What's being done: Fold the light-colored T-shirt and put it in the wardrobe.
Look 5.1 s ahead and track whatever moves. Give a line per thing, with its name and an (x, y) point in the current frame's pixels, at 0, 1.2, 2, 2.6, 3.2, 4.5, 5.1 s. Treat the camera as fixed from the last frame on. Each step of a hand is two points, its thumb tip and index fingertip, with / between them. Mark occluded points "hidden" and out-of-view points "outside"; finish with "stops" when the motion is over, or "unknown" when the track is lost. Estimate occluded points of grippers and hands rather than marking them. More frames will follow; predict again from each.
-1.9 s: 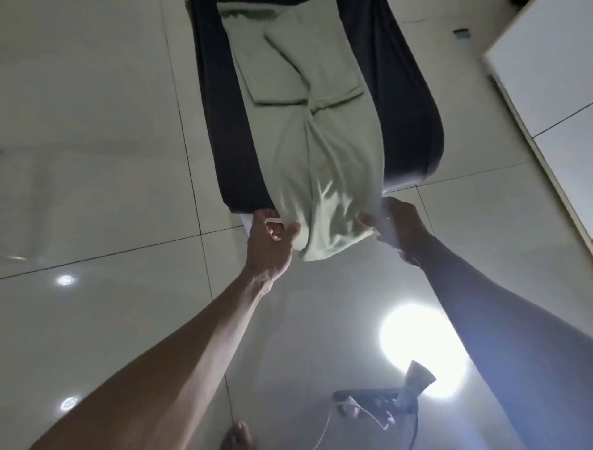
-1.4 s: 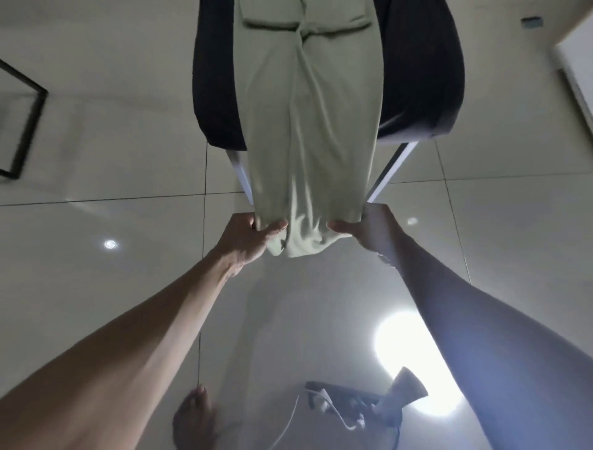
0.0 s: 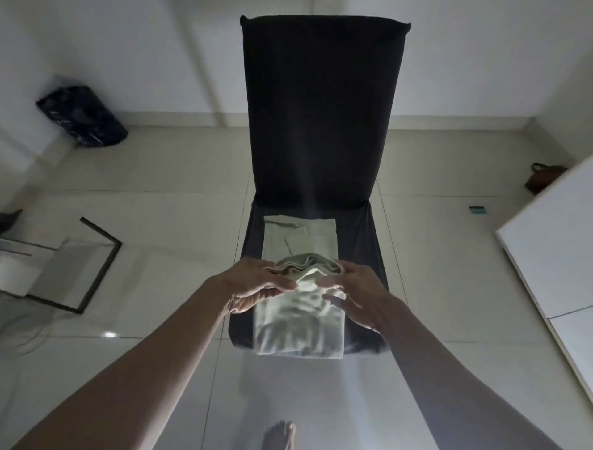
light green Nevada T-shirt: (299, 302) (300, 273) (301, 280) (295, 264) (281, 264) (306, 282) (306, 277)
left hand: (291, 294)/(291, 282) (283, 228)/(267, 224) (268, 323)/(252, 331) (329, 277)/(315, 267) (265, 236)/(271, 241) (280, 271)/(269, 290) (283, 253)/(285, 249)
right hand: (318, 290)/(317, 274) (324, 234)/(335, 231) (336, 328)/(345, 328) (309, 316)/(303, 309) (307, 271)/(291, 287) (341, 277)/(345, 291) (333, 261)/(331, 262)

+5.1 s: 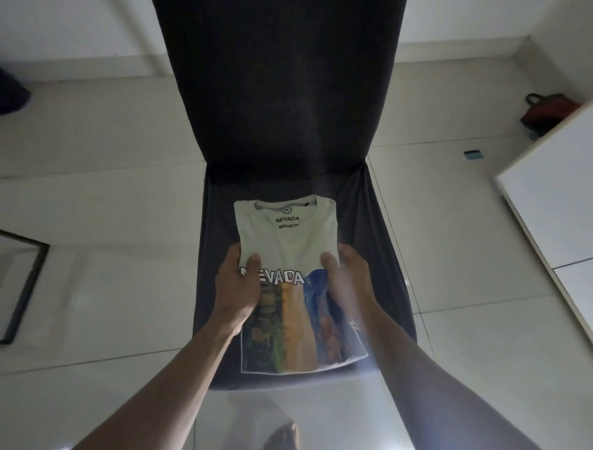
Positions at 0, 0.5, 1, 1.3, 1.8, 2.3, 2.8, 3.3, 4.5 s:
light green Nevada T-shirt: (292, 283) outside hidden hidden hidden hidden hidden hidden hidden
left hand: (255, 255)/(257, 248) (448, 206)/(443, 200) unknown
right hand: (327, 255)/(324, 255) (572, 249)/(543, 233) unknown

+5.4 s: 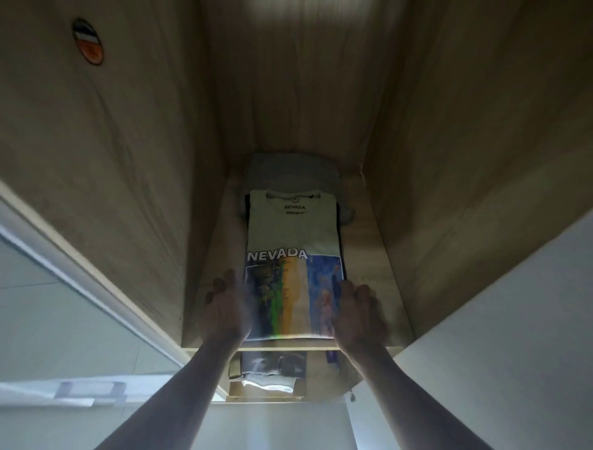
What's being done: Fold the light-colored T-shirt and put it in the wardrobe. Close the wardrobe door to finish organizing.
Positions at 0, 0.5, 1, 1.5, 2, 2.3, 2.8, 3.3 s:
left hand: (243, 290)/(236, 277) (73, 371)/(98, 316) unknown
right hand: (329, 293)/(341, 285) outside/(370, 390) unknown

